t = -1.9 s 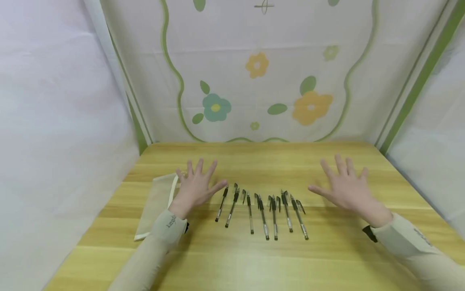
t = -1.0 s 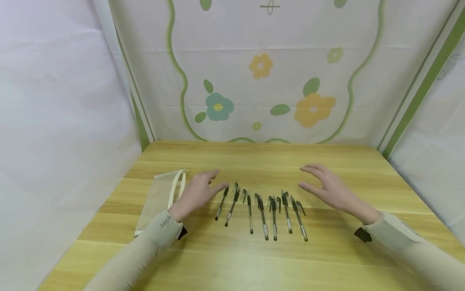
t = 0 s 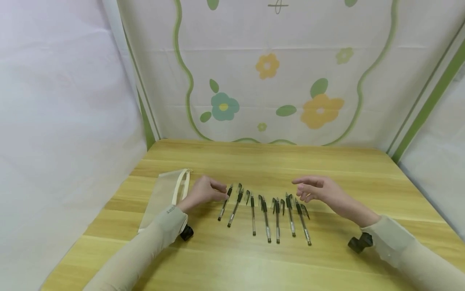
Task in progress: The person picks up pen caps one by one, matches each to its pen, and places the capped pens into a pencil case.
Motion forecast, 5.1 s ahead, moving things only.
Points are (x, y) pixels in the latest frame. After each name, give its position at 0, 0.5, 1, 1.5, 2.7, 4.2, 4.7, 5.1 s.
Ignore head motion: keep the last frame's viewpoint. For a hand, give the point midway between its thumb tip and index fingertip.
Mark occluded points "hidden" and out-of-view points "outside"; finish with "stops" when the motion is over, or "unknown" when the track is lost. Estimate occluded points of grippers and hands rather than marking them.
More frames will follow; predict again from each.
clear pen with black grip: (225, 203) (225, 202) (225, 202) (224, 203) (221, 195) (213, 195) stops
left hand: (228, 195) (227, 197) (229, 199) (229, 200) (222, 191) (215, 189) stops
right hand: (298, 186) (296, 187) (273, 182) (252, 176) (246, 178) (240, 189) (242, 188) (249, 182)

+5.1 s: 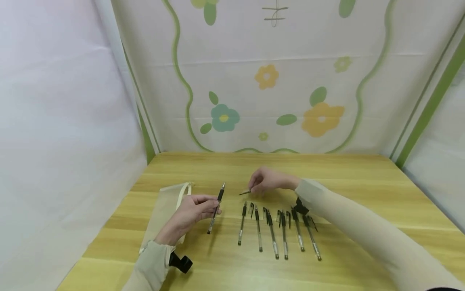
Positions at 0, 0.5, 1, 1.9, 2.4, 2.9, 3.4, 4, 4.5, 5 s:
clear pen with black grip: (217, 209) (222, 208) (232, 204) (244, 206) (250, 212) (254, 217) (257, 219) (258, 222) (258, 218) (258, 214)
clear pen cap with black clip: (246, 192) (272, 182) (301, 193) (300, 200) (290, 207) (284, 212) (280, 216) (279, 220) (281, 216) (280, 215)
left hand: (218, 204) (223, 204) (235, 201) (247, 208) (252, 213) (256, 218) (257, 220) (258, 222) (256, 220) (250, 214)
right hand: (252, 192) (278, 183) (309, 196) (309, 203) (299, 208) (293, 213) (290, 216) stops

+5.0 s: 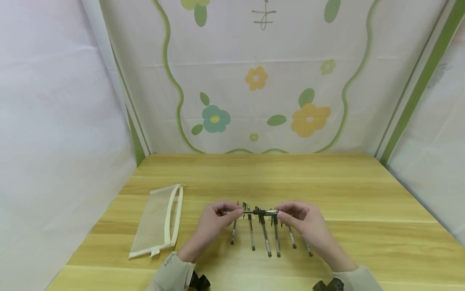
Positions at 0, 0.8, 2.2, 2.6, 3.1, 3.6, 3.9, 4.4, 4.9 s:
clear pen with black grip: (248, 213) (243, 216) (249, 218) (249, 217) (247, 202) (228, 199) (227, 201) stops
clear pen cap with black clip: (271, 213) (266, 218) (270, 215) (271, 214) (265, 193) (241, 185) (234, 186) (232, 190) (230, 192)
left hand: (241, 213) (240, 214) (244, 216) (244, 215) (235, 208) (220, 216) (223, 224) stops
right hand: (278, 216) (275, 222) (278, 217) (278, 216) (271, 190) (245, 181) (238, 183) (236, 186) (236, 188)

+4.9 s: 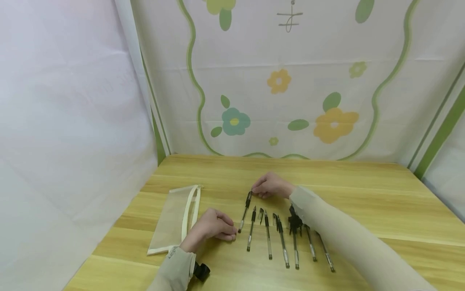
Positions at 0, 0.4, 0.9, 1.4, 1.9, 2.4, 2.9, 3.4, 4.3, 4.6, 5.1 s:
clear pen cap with black clip: (249, 196) (249, 196) (249, 196) (249, 196) (249, 196) (249, 196) (249, 196) (249, 196) (261, 206) stops
clear pen with black grip: (252, 229) (252, 229) (252, 229) (252, 229) (252, 228) (250, 228) (250, 229) (250, 228) (245, 224) (241, 213) (239, 208)
left hand: (235, 230) (244, 217) (252, 217) (253, 219) (255, 224) (252, 230) (255, 229) (253, 231) (249, 223) (242, 213) (239, 208)
right hand: (254, 192) (267, 193) (293, 192) (325, 205) (306, 197) (284, 204) (282, 204) (285, 204) (284, 204) (283, 198) (265, 205)

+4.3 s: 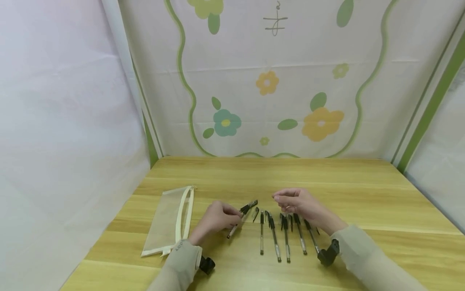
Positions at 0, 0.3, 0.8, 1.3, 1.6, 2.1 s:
clear pen with black grip: (238, 221) (233, 211) (231, 206) (231, 203) stops
left hand: (241, 221) (235, 211) (231, 207) stops
right hand: (275, 201) (274, 196) (257, 202) (253, 210) (257, 216) (253, 214)

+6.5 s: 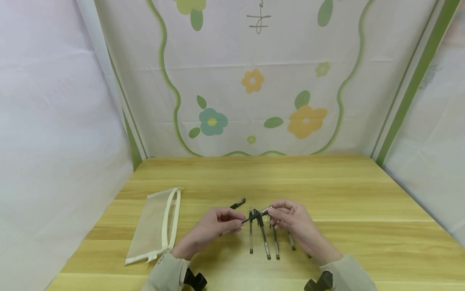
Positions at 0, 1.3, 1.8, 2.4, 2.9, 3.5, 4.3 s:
clear pen with black grip: (243, 222) (241, 216) (241, 215) (239, 214) (248, 206) (243, 210) (237, 217)
clear pen cap with black clip: (265, 212) (264, 212) (262, 212) (259, 213) (266, 196) (253, 195) (244, 200)
left hand: (243, 224) (238, 220) (237, 218) (234, 219) (240, 215) (238, 227) (232, 234)
right hand: (270, 212) (270, 214) (269, 214) (264, 214) (271, 194) (257, 191) (247, 196)

